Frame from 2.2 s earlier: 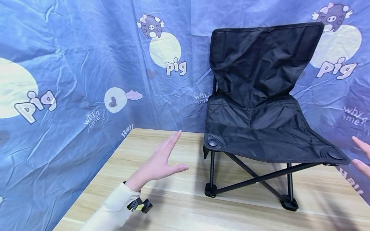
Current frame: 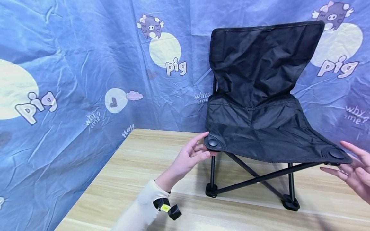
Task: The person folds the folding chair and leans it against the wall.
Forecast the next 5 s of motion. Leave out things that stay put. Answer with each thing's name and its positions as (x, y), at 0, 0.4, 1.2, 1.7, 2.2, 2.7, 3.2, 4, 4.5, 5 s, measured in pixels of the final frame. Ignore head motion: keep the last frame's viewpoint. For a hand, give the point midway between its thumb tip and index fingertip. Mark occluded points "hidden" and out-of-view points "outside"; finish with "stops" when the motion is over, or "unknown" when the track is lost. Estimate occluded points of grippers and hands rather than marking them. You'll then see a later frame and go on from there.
left hand: (214, 143) (214, 144) (214, 144) (214, 142) (216, 139) (217, 137) (217, 136) (219, 133) (220, 133) (221, 131)
right hand: (353, 155) (350, 155) (350, 156) (348, 154) (346, 150) (345, 147) (345, 145) (342, 141) (340, 139) (340, 137)

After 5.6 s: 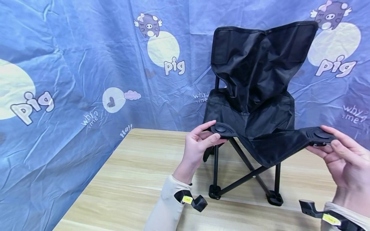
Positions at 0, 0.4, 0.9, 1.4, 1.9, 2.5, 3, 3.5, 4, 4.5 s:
left hand: (223, 129) (223, 128) (224, 126) (225, 125) (228, 124) (230, 122) (231, 121) (232, 120) (233, 119) (235, 117)
right hand: (335, 133) (333, 132) (330, 131) (328, 129) (327, 127) unknown

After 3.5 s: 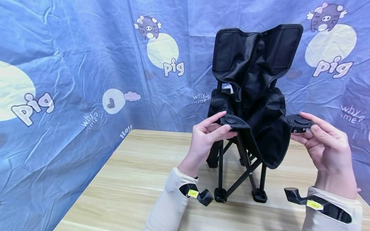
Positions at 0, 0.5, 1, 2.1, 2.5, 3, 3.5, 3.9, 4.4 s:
left hand: (231, 120) (232, 119) (233, 117) (238, 115) (240, 115) (243, 115) (241, 115) (236, 118) (214, 122)
right hand: (315, 121) (311, 119) (305, 118) (295, 116) (291, 115) (288, 115) (288, 116) (297, 118) (304, 126)

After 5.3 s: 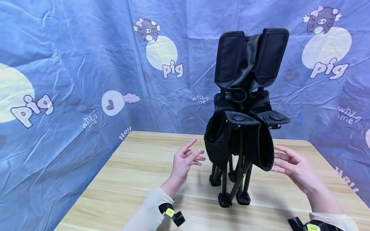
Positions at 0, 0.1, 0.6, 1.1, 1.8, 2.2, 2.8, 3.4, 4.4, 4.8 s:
black folding camping chair: (244, 116) (244, 116) (244, 116) (244, 116) (244, 116) (244, 115) (244, 115) (243, 114) (239, 109) (238, 107)
left hand: (202, 145) (202, 148) (206, 163) (216, 183) (227, 198) (230, 202) (231, 203) (232, 201) (230, 191) (230, 188)
right hand: (280, 155) (278, 158) (265, 174) (256, 186) (252, 194) (247, 198) (248, 198) (246, 197) (243, 188) (242, 185)

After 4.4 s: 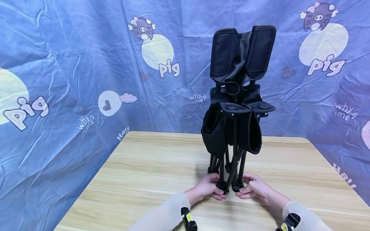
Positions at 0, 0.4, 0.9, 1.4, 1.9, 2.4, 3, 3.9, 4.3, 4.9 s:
black folding camping chair: (236, 108) (235, 106) (233, 104) (232, 101) (231, 100) (230, 98) (229, 96) (228, 94) stops
left hand: (229, 190) (228, 187) (226, 183) (226, 178) (225, 174) (224, 171) (223, 166) (222, 162) (222, 160) (220, 158)
right hand: (241, 187) (240, 184) (239, 180) (239, 176) (239, 173) (240, 169) (237, 166) (235, 162) (237, 160) (236, 158)

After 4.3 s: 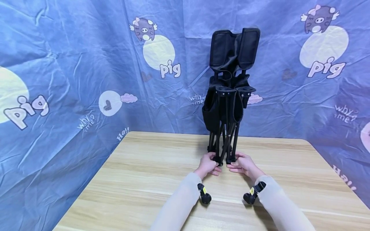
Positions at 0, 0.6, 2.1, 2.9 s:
left hand: (222, 161) (220, 159) (217, 154) unknown

